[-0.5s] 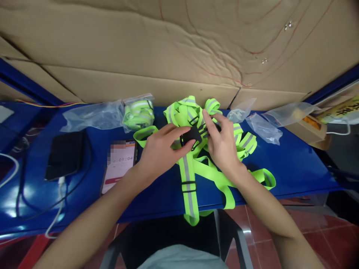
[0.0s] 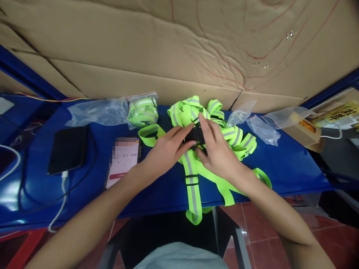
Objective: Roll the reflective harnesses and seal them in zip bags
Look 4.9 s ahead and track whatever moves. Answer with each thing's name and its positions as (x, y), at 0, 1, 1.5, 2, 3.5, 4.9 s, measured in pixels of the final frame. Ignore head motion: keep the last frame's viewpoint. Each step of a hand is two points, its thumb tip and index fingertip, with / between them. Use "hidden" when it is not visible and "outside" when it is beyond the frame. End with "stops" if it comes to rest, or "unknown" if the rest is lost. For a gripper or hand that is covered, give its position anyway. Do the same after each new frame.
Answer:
neon green reflective harness: (194, 163) (190, 152) (193, 148) (193, 159) (198, 156) (189, 166)
left hand: (193, 141)/(194, 126) (184, 146)/(187, 114) (204, 152)/(204, 142) (200, 148)/(201, 143) (204, 179)/(206, 164) (207, 163)/(208, 161)
right hand: (200, 144)/(196, 113) (208, 123)/(204, 132) (205, 123)/(195, 130) (204, 133)/(198, 145) (205, 136)/(204, 131) (195, 144)/(193, 137)

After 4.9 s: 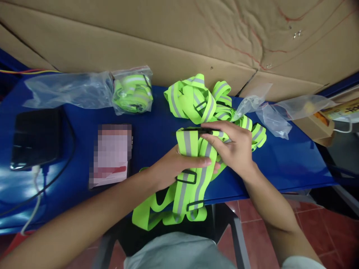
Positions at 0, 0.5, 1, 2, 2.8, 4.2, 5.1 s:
neon green reflective harness: (194, 164) (194, 156) (192, 153) (190, 164) (195, 157) (199, 156) (186, 135)
left hand: (217, 162)/(216, 158) (217, 170)/(218, 159) (209, 170)/(212, 161) (205, 166)/(208, 157) (208, 171)/(211, 175) (221, 167)/(213, 145) (219, 137)/(198, 105)
right hand: (202, 137)/(200, 129) (208, 122)/(208, 127) (205, 132)/(204, 141) (189, 154)/(186, 134) (202, 128)/(196, 124) (202, 132)/(202, 125) (230, 156)/(227, 161)

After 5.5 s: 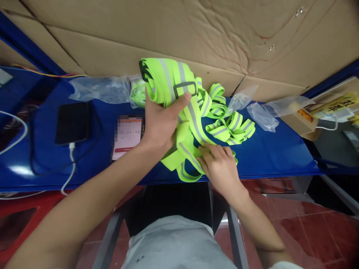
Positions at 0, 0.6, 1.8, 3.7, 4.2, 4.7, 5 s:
neon green reflective harness: (177, 97) (164, 86) (148, 69) (137, 79) (187, 111) (194, 127) (194, 132)
left hand: (193, 95)/(172, 68) (172, 73)/(166, 69) (135, 39)/(145, 37) unknown
right hand: (203, 157)/(198, 149) (197, 159)/(197, 175) (221, 170)/(222, 158) (240, 166)/(249, 164) (239, 177)/(235, 168) (198, 123)/(199, 111) (199, 119)/(201, 113)

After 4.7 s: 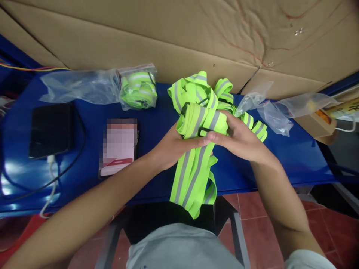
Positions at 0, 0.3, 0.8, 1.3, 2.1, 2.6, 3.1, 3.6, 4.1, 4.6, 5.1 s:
neon green reflective harness: (199, 138) (199, 141) (199, 147) (204, 141) (201, 151) (202, 148) (223, 136) (217, 141) (215, 136) (219, 142) (214, 141)
left hand: (214, 141)/(209, 122) (215, 145)/(208, 124) (216, 155)/(214, 125) (219, 157)/(216, 152) (219, 166)/(216, 173) (216, 165)/(219, 170) (220, 180)/(219, 169) (209, 168)/(214, 145) (219, 164)/(223, 146) (218, 164)/(218, 150) (211, 154)/(214, 146)
right hand: (205, 136)/(205, 117) (206, 126)/(207, 117) (193, 155)/(194, 119) (196, 146)/(199, 117) (198, 169)/(197, 119) (198, 151)/(193, 125) unknown

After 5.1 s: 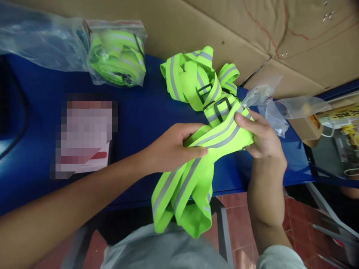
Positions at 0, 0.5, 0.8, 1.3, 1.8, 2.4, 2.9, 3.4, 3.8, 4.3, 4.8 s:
neon green reflective harness: (216, 138) (219, 137) (214, 141) (216, 142) (260, 131) (241, 139) (230, 142) (205, 149) (199, 144) (199, 151) (208, 143)
left hand: (213, 154)/(215, 144) (215, 154)/(219, 135) (216, 129)/(205, 125) (197, 157)/(205, 149) (198, 143)/(202, 138) (207, 165)/(235, 105) (222, 189)/(222, 183) (208, 164)/(210, 168) (207, 162)/(212, 155) (207, 178)/(220, 162) (226, 175)/(218, 165)
right hand: (234, 115)/(227, 110) (237, 116)/(234, 106) (221, 124)/(226, 104) (233, 119)/(231, 110) (296, 103)/(278, 103) (270, 120)/(256, 110) (247, 117)/(241, 104) (214, 123)/(201, 122) (195, 147)/(196, 118) (194, 148)/(191, 129) (201, 140)/(204, 112)

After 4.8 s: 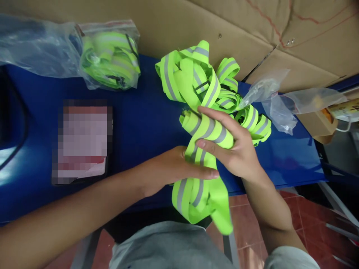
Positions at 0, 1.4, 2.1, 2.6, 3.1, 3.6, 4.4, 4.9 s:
neon green reflective harness: (205, 146) (196, 142) (193, 141) (206, 133) (203, 137) (204, 133) (200, 121) (206, 120)
left hand: (224, 180)/(218, 167) (212, 159)/(209, 124) (207, 160)/(204, 128) (207, 166)/(205, 160) (209, 168)/(212, 131) (211, 159)/(199, 113) (212, 138)/(204, 113) (203, 137)/(201, 101)
right hand: (196, 142)/(198, 113) (205, 122)/(202, 110) (185, 146)/(191, 107) (203, 136)/(201, 109) (217, 119)/(189, 121) (219, 106)/(197, 108) (216, 122)/(216, 109) (206, 128)/(204, 108)

